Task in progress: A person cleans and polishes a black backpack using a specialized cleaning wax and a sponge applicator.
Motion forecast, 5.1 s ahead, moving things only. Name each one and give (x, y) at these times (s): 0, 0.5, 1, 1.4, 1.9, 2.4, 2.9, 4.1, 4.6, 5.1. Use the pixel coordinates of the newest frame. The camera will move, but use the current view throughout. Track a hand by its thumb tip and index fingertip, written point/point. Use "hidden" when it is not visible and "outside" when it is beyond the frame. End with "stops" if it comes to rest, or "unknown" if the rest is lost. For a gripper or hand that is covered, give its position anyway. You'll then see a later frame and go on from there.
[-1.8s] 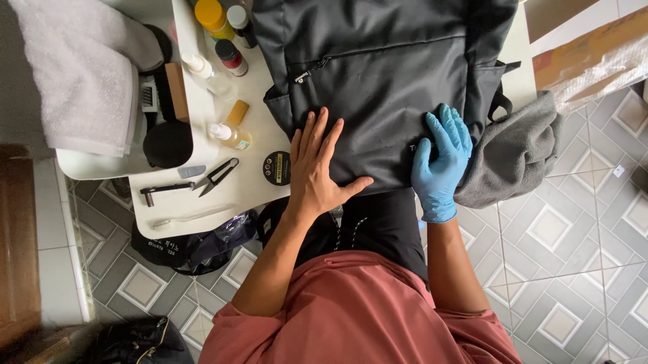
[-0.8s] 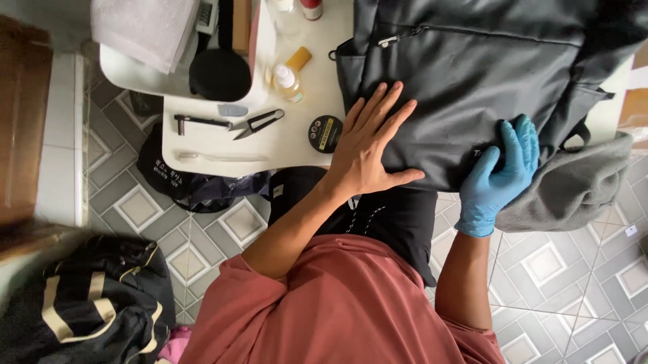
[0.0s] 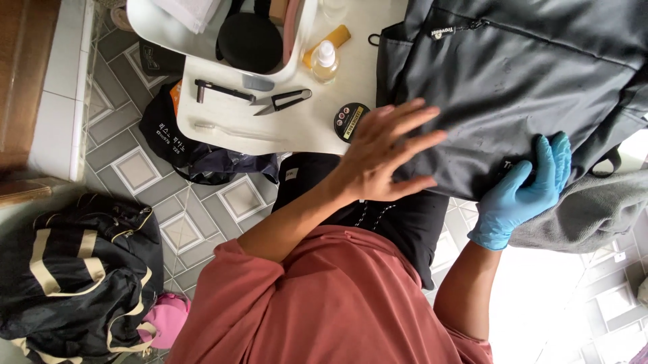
round black wax tin: (351, 123) (353, 134) (374, 192) (381, 211) (354, 209) (355, 190) (341, 183) (306, 158) (248, 152) (320, 166)
round black tin lid: (351, 122) (354, 132) (381, 187) (388, 208) (369, 203) (369, 188) (352, 178) (401, 169) (328, 114) (328, 114)
left hand: (436, 178)/(441, 126) (363, 149)/(352, 117) (375, 193)/(373, 176) (383, 238)/(372, 197) (358, 262)/(360, 194) (337, 212)/(358, 167) (322, 165)/(360, 162) (274, 146)/(323, 136) (240, 190)/(244, 114) (323, 197)/(313, 142)
right hand: (530, 162)/(539, 138) (527, 165)/(541, 138) (367, 208)/(415, 149) (356, 249)/(393, 163) (345, 232)/(364, 198) (338, 222)/(370, 174) (336, 220)/(353, 154) (371, 187)/(392, 133) (314, 153)/(331, 107) (357, 124)/(353, 75)

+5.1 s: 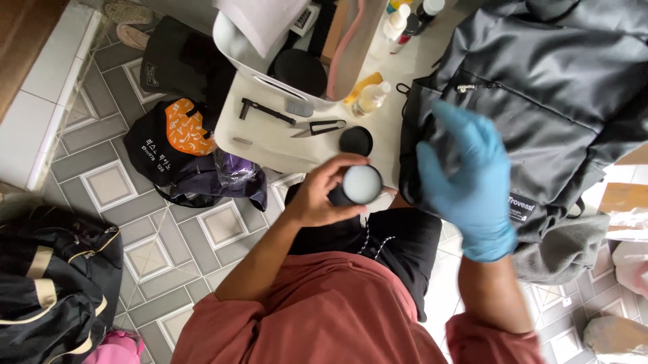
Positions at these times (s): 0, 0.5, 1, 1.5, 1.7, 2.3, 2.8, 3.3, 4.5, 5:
round black wax tin: (360, 184) (368, 183) (369, 186) (418, 194) (470, 194) (493, 187) (490, 179) (492, 179) (541, 127) (534, 150)
round black sponge applicator: (299, 73) (293, 72) (313, 36) (620, 216) (607, 238) (569, 221) (491, 201) (528, 214) (526, 196) (528, 233)
left hand: (364, 212)/(362, 161) (368, 208)/(372, 165) (369, 211)/(375, 168) (419, 219)/(425, 176) (469, 222)/(476, 175) (491, 210)/(502, 166) (485, 201)/(510, 163) (490, 201)/(508, 153) (544, 140)/(546, 114) (528, 177)/(538, 122)
right hand: (416, 146)/(427, 105) (310, 56)/(281, 56) (350, 44)/(345, 48) (611, 220)/(644, 227) (598, 243)/(638, 248) (569, 223)/(591, 214) (503, 207)/(515, 192) (536, 218)/(545, 210) (519, 217)/(529, 185) (523, 239)/(534, 217)

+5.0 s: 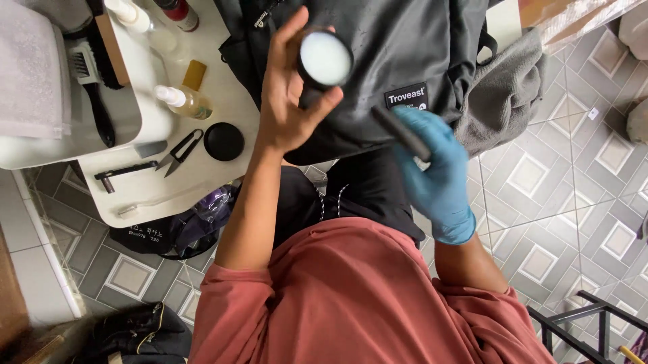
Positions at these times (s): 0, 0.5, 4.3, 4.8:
round black wax tin: (325, 59) (335, 134) hidden hidden
round black sponge applicator: (401, 133) (363, 149) (399, 139) (359, 158)
left hand: (336, 93)/(310, 24) (356, 166)/(338, 100) unknown
right hand: (390, 147)/(383, 121) (363, 156)/(361, 141) (389, 155)/(387, 140) (357, 172)/(341, 163)

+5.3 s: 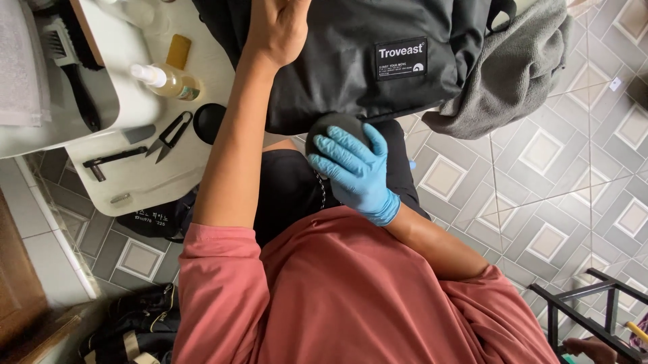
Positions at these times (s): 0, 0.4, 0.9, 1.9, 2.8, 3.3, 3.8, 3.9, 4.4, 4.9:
round black wax tin: hidden hidden (279, 94) (205, 23) outside outside outside outside outside outside
round black sponge applicator: (336, 142) (414, 119) (426, 116) (327, 42) (279, 90) (296, 15) (333, 12) (326, 7) (353, 26) (331, 94)
left hand: outside/(279, 9) outside/(274, 12) (283, 133)/(258, 31) (210, 52)/(204, 11) unknown
right hand: (334, 154)/(310, 151) (416, 140)/(402, 116) (432, 137)/(454, 96) (340, 68)/(313, 27) (300, 113)/(255, 91) (326, 64)/(279, 23) (344, 65)/(296, 21) (340, 55)/outside (353, 73)/(322, 33) (336, 105)/(304, 69)

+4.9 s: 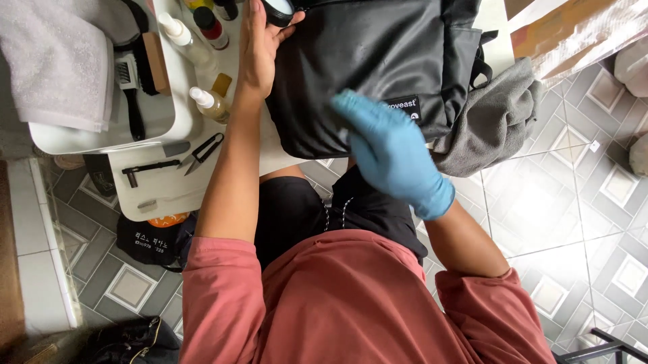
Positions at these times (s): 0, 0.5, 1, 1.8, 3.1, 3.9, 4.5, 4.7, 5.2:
round black wax tin: (277, 9) (275, 4) (310, 95) (314, 131) outside (338, 98) (300, 113) (303, 115) (280, 135)
round black sponge applicator: (349, 119) (312, 148) (365, 110) (372, 143) (335, 102) (365, 122) (429, 43) (381, 31) (375, 7)
left hand: (255, 4)/outside (254, 4)/outside (282, 100)/(312, 48) (324, 159)/(318, 93) (296, 1)/outside (346, 129)/(333, 59) (313, 141)/(299, 86) (310, 137)/(291, 91) (277, 160)/(263, 113)
right hand: (353, 128)/(331, 99) (322, 155)/(299, 133) (378, 127)/(371, 94) (394, 129)/(380, 102) (344, 112)/(326, 93) (371, 126)/(362, 93) (439, 51)/(438, 20) (381, 57)/(373, 24) (362, 39)/(353, 12)

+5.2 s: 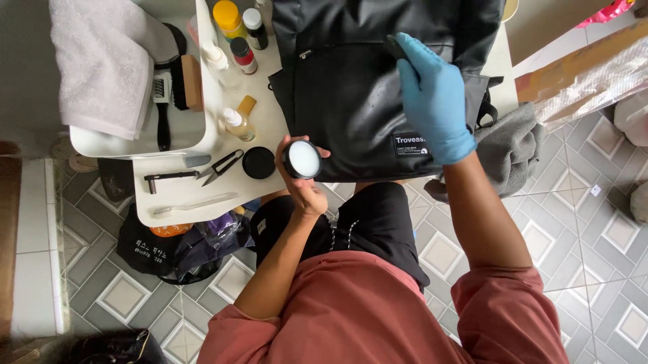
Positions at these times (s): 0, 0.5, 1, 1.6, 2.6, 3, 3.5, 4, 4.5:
round black wax tin: (302, 159) (292, 158) (286, 163) (284, 161) (288, 160) (287, 158) (322, 249) (377, 320) (321, 154)
round black sponge applicator: (399, 54) (378, 65) (348, 122) (340, 83) (354, 163) (384, 102) (399, 122) (411, 109) (405, 81)
left hand: (297, 182)/(287, 137) (286, 180)/(277, 142) (280, 185)/(270, 147) (276, 183)/(266, 149) (276, 181)/(269, 145) (277, 177)/(269, 142) (300, 253)/(296, 215) (348, 342)/(396, 331) (338, 186)/(311, 138)
right hand: (385, 80)/(379, 56) (374, 95)/(361, 76) (350, 129)/(334, 114) (345, 102)/(331, 88) (359, 159)/(346, 150) (364, 117)/(359, 103) (408, 133)/(399, 111) (416, 114)/(417, 88) (408, 102)/(399, 80)

